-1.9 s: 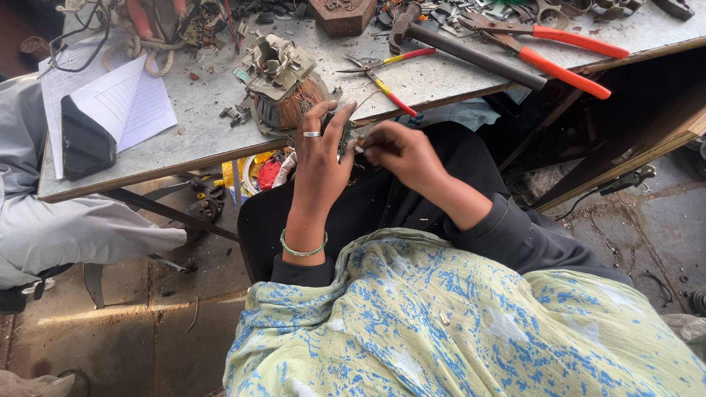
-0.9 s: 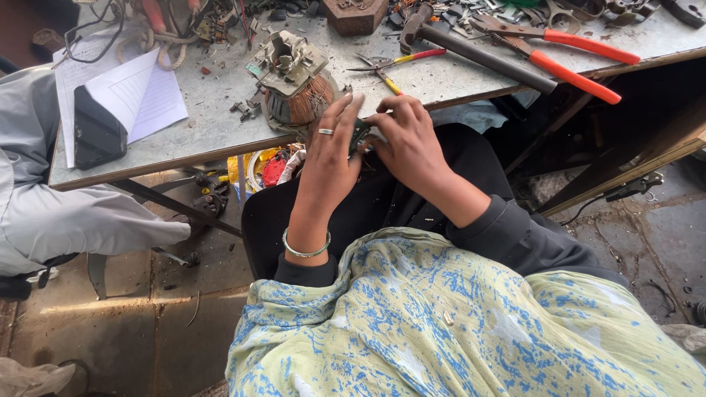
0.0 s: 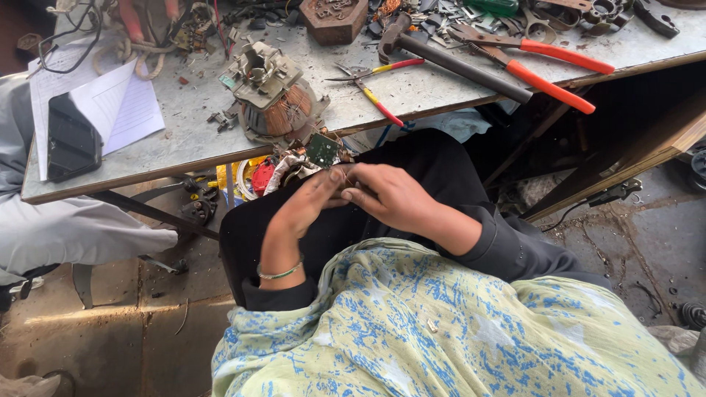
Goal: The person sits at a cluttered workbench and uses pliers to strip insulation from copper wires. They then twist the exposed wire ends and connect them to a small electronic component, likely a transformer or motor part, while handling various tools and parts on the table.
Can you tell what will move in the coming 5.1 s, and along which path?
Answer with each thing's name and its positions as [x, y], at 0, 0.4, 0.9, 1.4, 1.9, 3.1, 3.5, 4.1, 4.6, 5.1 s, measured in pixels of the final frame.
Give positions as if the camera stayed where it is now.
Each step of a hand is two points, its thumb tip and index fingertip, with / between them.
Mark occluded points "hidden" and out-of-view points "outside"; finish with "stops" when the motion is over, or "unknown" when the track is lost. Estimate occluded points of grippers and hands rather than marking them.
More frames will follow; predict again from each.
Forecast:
small green circuit board with coil: [322, 150] [317, 145] [316, 141] [322, 149] [332, 146] [317, 159] [332, 129] [340, 113] [321, 111] [321, 91]
tangle of thin copper wire: hidden hidden [367, 175] [372, 153] [360, 162] [335, 174] hidden hidden hidden hidden
left hand: [336, 172]/[355, 175] [327, 152]/[360, 151] [319, 146]/[348, 153] [337, 153]/[363, 147] [314, 161]/[323, 161] [306, 157]/[315, 150] [284, 150]/[279, 132] [315, 133]/[306, 119] [305, 122]/[303, 109] [313, 120]/[302, 100]
right hand: [349, 194]/[350, 180] [362, 190]/[362, 179] [380, 178]/[376, 167] [393, 150]/[396, 145] [390, 150]/[397, 161] [320, 183]/[307, 146] [349, 141]/[330, 121] [345, 129]/[329, 108] [347, 114]/[331, 97] [325, 126]/[311, 90]

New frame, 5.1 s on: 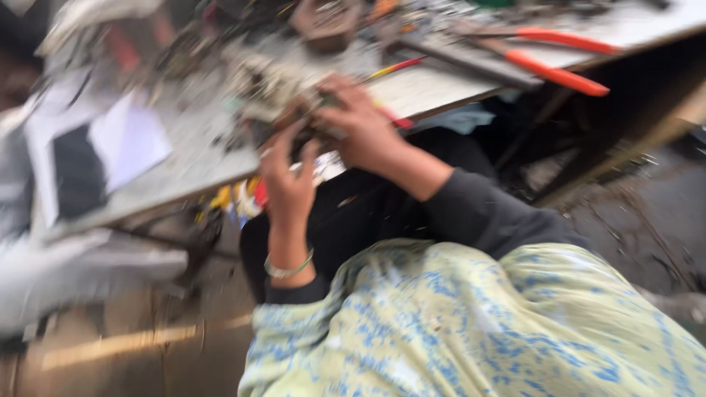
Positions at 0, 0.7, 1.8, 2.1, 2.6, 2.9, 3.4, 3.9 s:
small green circuit board with coil: [320, 110] [318, 128] [338, 127] [324, 133] [328, 135] [326, 140] [326, 143] [331, 147]
left hand: [316, 140]/[303, 121] [322, 136]/[312, 130] [329, 139]/[320, 132] [321, 144]/[308, 125] [324, 139]/[319, 128] [330, 142]/[321, 136] [332, 146]/[323, 139] [336, 153]/[329, 146]
right hand: [326, 143]/[310, 110] [334, 129]/[325, 116] [350, 122]/[352, 121] [343, 133]/[347, 117] [337, 144]/[337, 126] [339, 138]/[339, 126] [342, 145]/[341, 132] [342, 149]/[343, 132]

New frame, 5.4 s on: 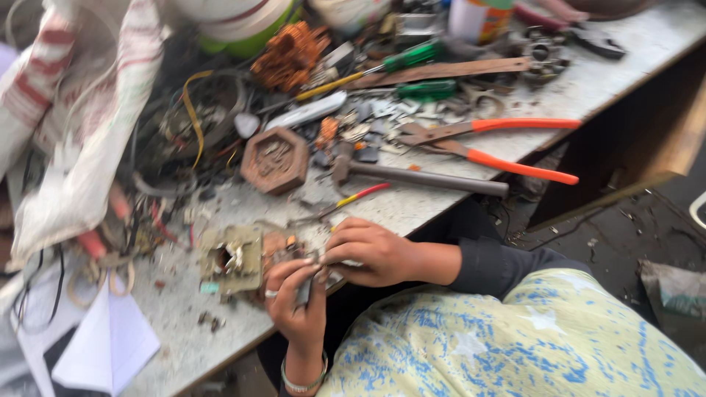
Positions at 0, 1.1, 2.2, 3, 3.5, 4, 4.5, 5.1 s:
small green circuit board with coil: [317, 268] [334, 248] [338, 247] [337, 247] [338, 245] [326, 251] stops
tangle of thin copper wire: hidden [359, 274] [364, 275] [363, 268] [359, 267] [353, 265] [351, 263] [346, 269]
left hand: [324, 269]/[315, 268] [331, 252]/[325, 247] [344, 258]/[336, 255] [338, 258]/[331, 254] [338, 251]/[327, 245] [327, 246]/[319, 244] [324, 244]/[318, 238] [327, 258]/[312, 250]
right hand: [334, 269]/[325, 260] [351, 237]/[351, 223] [352, 234]/[359, 227] [362, 229]/[370, 223] [361, 233]/[367, 222] [358, 246]/[357, 237] [365, 242]/[357, 230] [343, 248]/[333, 232]

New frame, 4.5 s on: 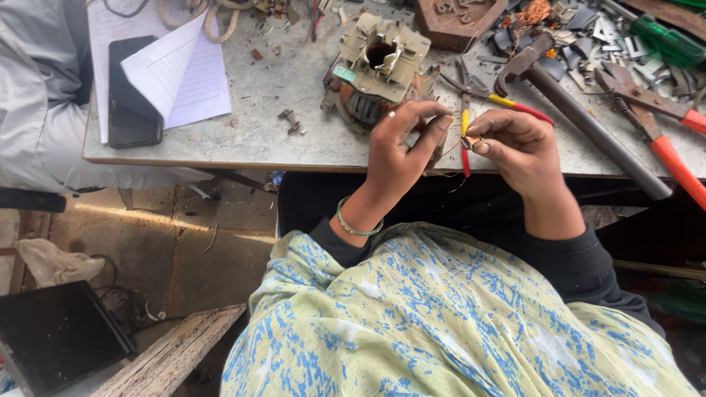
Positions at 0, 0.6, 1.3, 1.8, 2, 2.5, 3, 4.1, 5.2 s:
small green circuit board with coil: [443, 126] [455, 129] [431, 143] [368, 108] [402, 127] [402, 131] [406, 132] [392, 134] [396, 148]
tangle of thin copper wire: [456, 160] [462, 161] [450, 152] [432, 125] [462, 106] [445, 151] [463, 134] [419, 157] [435, 176]
left hand: [450, 123]/[448, 113] [455, 136]/[453, 117] [428, 143]/[431, 130] [385, 120]/[377, 110] [402, 134]/[398, 123] [409, 141]/[406, 129] [404, 140]/[399, 128] [393, 139]/[387, 127] [400, 152]/[396, 139]
right hand: [480, 148]/[478, 132] [469, 139]/[471, 115] [460, 114]/[462, 98] [455, 104]/[453, 94] [470, 73]/[469, 60] [452, 137]/[447, 128] [480, 102]/[478, 90] [419, 143]/[413, 109] [435, 157]/[419, 133]

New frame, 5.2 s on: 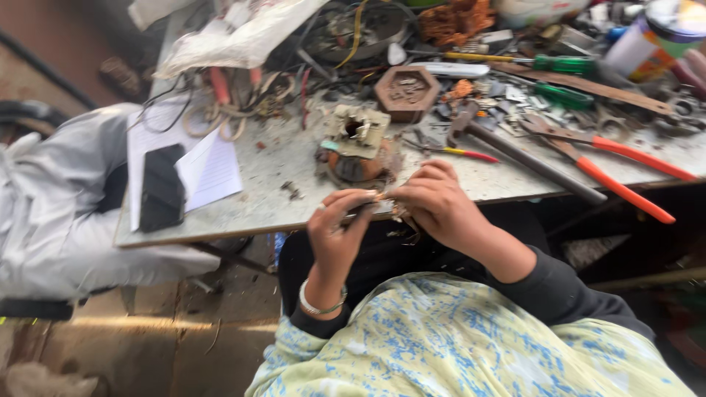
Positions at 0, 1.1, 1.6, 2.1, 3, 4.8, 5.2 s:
small green circuit board with coil: [372, 201] [360, 197] [375, 205] [342, 184] [375, 197] [345, 197] [370, 203]
tangle of thin copper wire: [404, 218] [392, 213] [392, 219] [382, 229] [398, 212] [381, 223] [390, 214]
left hand: [376, 204]/[371, 194] [367, 201]/[362, 189] [378, 204]/[376, 193] [348, 190]/[341, 180] [371, 202]/[369, 190] [350, 198]/[344, 192] [372, 210]/[366, 198]
right hand: [402, 207]/[387, 190] [416, 202]/[400, 187] [479, 155]/[463, 165] unknown

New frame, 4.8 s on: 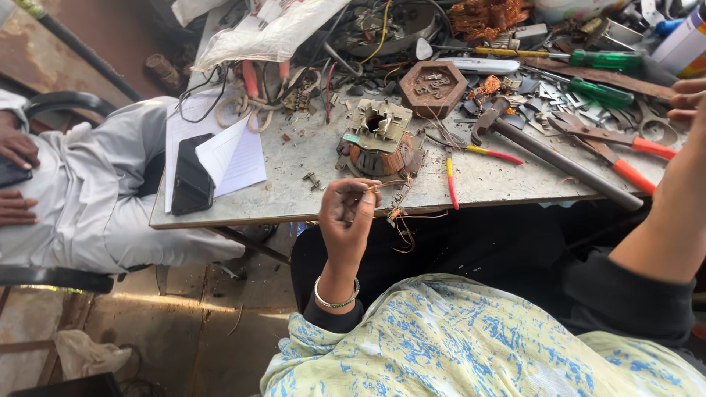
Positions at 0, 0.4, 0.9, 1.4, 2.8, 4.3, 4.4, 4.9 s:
small green circuit board with coil: [364, 193] [389, 200] [390, 206] [371, 212] [382, 198] [389, 208] [385, 209] [391, 202]
tangle of thin copper wire: [399, 221] [409, 212] [419, 208] [426, 217] [415, 217] [419, 225] [420, 227] [419, 212]
left hand: [369, 194]/[364, 187] [390, 207]/[385, 195] [390, 210]/[385, 202] [381, 206]/[375, 201] [391, 199]/[385, 185] [403, 208]/[394, 199] [406, 212]/[396, 196] [397, 204]/[391, 193]
right hand: outside/[678, 92] [415, 219]/[408, 182] [447, 162]/[433, 183] [548, 115]/[531, 139] [426, 190]/[424, 164] [421, 214]/[409, 214] [410, 213]/[400, 215] [426, 183]/[421, 191]

